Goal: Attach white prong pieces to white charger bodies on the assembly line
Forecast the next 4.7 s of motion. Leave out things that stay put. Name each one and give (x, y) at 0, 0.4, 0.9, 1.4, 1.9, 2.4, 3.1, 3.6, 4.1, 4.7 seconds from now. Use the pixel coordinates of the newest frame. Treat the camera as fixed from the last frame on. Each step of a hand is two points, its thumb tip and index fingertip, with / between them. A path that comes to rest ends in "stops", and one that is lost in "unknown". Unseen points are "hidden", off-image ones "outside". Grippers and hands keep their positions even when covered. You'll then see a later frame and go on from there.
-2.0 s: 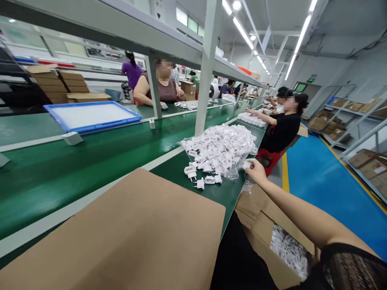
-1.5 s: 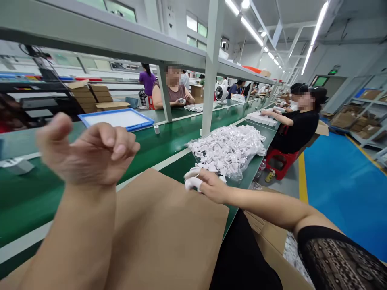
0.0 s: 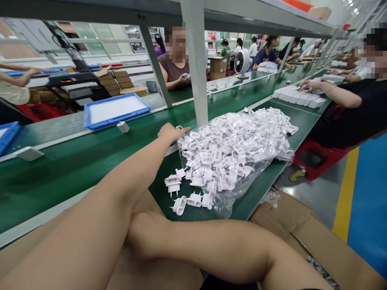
white charger body: (180, 130) (154, 139) (23, 266) (23, 269) outside outside hidden outside hidden hidden
white prong piece: (115, 242) (117, 235) (61, 231) outside (27, 269) outside outside (26, 183) outside hidden
left hand: (188, 130)/(175, 130) (160, 141)/(159, 137) (105, 237)/(114, 216) (101, 241)/(117, 226) (95, 244)/(115, 228) (60, 236)/(101, 226) (65, 224)/(97, 225) (64, 179)/(52, 181) (94, 210)/(103, 196) (117, 236)/(127, 221)
right hand: (120, 250)/(118, 245) (127, 232)/(114, 229) (106, 215)/(113, 203) (96, 231)/(75, 235) (112, 226)/(92, 235) (99, 224)/(95, 195) (97, 232)/(99, 206) (117, 230)/(111, 211) (103, 238)/(107, 209) outside/(81, 226)

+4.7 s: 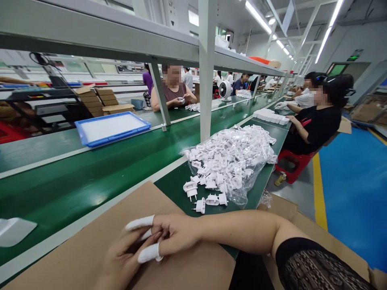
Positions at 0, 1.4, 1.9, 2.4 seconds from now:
right hand: (139, 277)/(126, 230) (143, 244)/(137, 226) (143, 254)/(136, 230) (150, 220)/(144, 228)

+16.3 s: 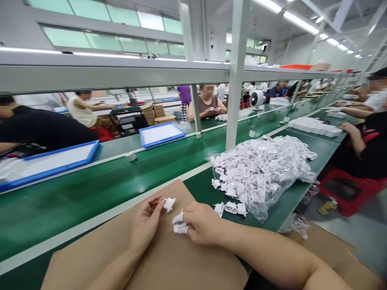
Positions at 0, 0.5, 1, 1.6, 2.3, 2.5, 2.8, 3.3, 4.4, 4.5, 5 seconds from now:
white prong piece: (169, 204) (174, 207) (174, 208) (173, 213) (176, 213) (170, 208) (177, 217) (164, 205) (171, 210) (164, 205) (172, 210)
white prong piece: (180, 225) (180, 230) (179, 229) (181, 228) (181, 228) (181, 229) (181, 230) (180, 231) (182, 230) (178, 227) (174, 238)
left hand: (164, 199)/(161, 195) (167, 203)/(165, 202) (165, 206)/(166, 205) (170, 209)/(169, 206) (174, 208)/(173, 214) (164, 206)/(165, 206) (172, 210)/(174, 208) (167, 206)/(167, 201) (173, 211)/(173, 209) (169, 208)/(171, 203) (171, 203)/(178, 201)
right hand: (186, 229)/(177, 227) (186, 234)/(174, 233) (184, 234)/(173, 232) (187, 233)/(175, 230) (187, 233)/(176, 230) (186, 233)/(174, 231) (186, 233)/(182, 232) (185, 233)/(180, 231) (185, 233)/(182, 231) (185, 232)/(182, 230) (179, 241)/(177, 239)

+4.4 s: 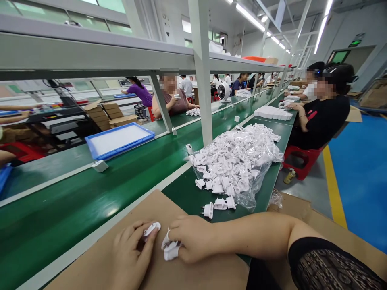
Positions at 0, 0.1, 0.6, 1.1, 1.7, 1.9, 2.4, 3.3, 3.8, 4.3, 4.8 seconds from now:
white prong piece: (152, 229) (141, 228) (152, 229) (163, 231) (163, 231) (163, 231) (163, 231) (163, 231) (163, 231) (167, 234) (168, 231)
white prong piece: (171, 247) (165, 247) (165, 262) (162, 245) (158, 224) (140, 249) (124, 281) (134, 283) (141, 277) (64, 222) (37, 234)
white charger body: (189, 149) (189, 149) (189, 149) (178, 155) (124, 262) (140, 278) (135, 281) outside (132, 289) (75, 225) (44, 239)
left hand: (153, 230)/(154, 226) (148, 229)/(149, 222) (150, 221)/(159, 215) (182, 155)/(173, 159) (136, 255)/(134, 246) (160, 269)/(161, 256) (162, 268)/(164, 251) (160, 267)/(162, 259) (162, 272)/(165, 257) (92, 217)/(82, 218) (111, 213)/(106, 217)
right hand: (175, 250)/(171, 248) (174, 249)/(170, 248) (169, 264)/(166, 262) (171, 267)/(158, 267) (161, 219)/(161, 211) (153, 236)/(152, 226) (154, 262)/(146, 253) (164, 249)/(147, 268) (154, 266)/(136, 237) (167, 238)/(157, 241) (174, 231)/(160, 235)

